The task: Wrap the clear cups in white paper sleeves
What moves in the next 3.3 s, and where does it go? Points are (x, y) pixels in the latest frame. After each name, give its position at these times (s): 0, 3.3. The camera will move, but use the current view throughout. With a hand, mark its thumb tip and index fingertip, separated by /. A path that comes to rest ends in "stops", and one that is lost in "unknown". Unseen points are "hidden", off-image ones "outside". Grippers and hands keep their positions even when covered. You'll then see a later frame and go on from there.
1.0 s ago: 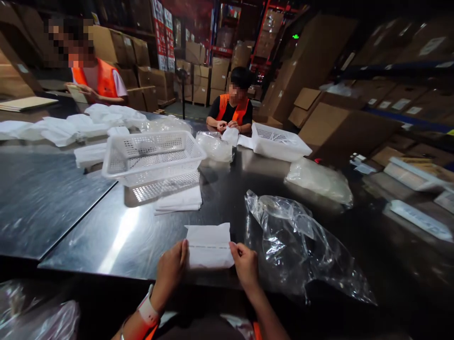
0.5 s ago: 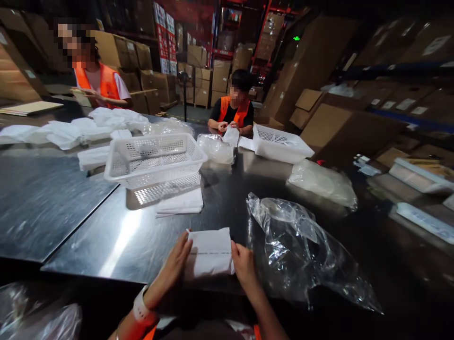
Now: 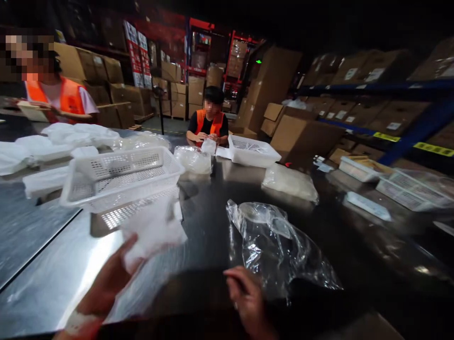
crumpled clear plastic bag: (277, 246) (245, 250)
right hand: (236, 273)/(229, 269) (242, 260)/(234, 248)

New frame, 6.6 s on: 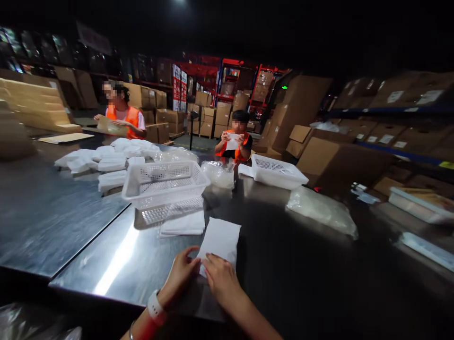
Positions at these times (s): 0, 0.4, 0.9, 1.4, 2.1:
white paper sleeve: (220, 246) (222, 250) (223, 253) (221, 262) (219, 268)
left hand: (204, 256)/(202, 251) (199, 265)/(200, 244) (206, 265)/(198, 249) (184, 271)/(204, 258) (202, 280)/(196, 292)
right hand: (206, 267)/(199, 260) (203, 269)/(199, 269) (299, 299)/(292, 298) outside (243, 285)/(236, 286)

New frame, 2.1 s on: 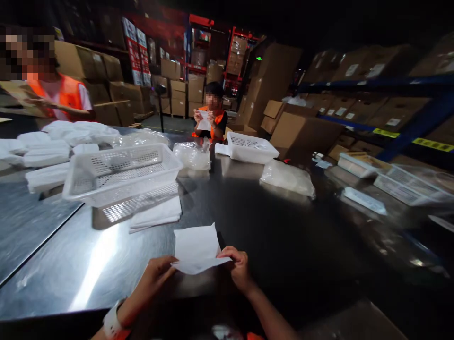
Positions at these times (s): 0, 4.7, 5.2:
plastic bag full of clear cups: (287, 178) (264, 199) (253, 220)
left hand: (180, 264)/(176, 275) (164, 207)/(169, 206) (244, 232)/(251, 230)
right hand: (221, 259)/(215, 260) (273, 234)/(265, 236) (254, 225)/(251, 221)

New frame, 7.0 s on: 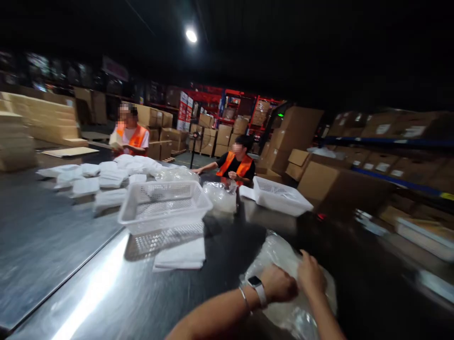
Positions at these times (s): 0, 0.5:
left hand: (297, 288)/(287, 287) (275, 318)/(274, 321)
right hand: (306, 263)/(300, 254) (294, 260)/(293, 257)

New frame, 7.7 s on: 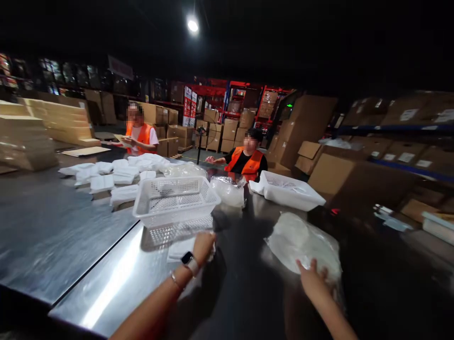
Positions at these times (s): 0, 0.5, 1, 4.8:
plastic bag full of clear cups: (304, 247) (286, 225) (303, 249) hidden
white paper sleeve: (190, 249) (198, 244) (206, 212) hidden
left hand: (217, 246)/(217, 244) (198, 239)/(195, 234) (199, 213)/(201, 209) unknown
right hand: (301, 273)/(294, 261) (233, 257)/(230, 243) (310, 279)/(299, 271) unknown

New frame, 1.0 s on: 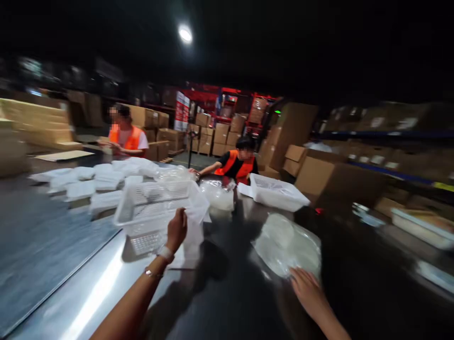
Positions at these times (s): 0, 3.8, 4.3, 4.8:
plastic bag full of clear cups: (287, 247) hidden hidden (273, 229)
white paper sleeve: (193, 215) hidden (234, 212) (202, 247)

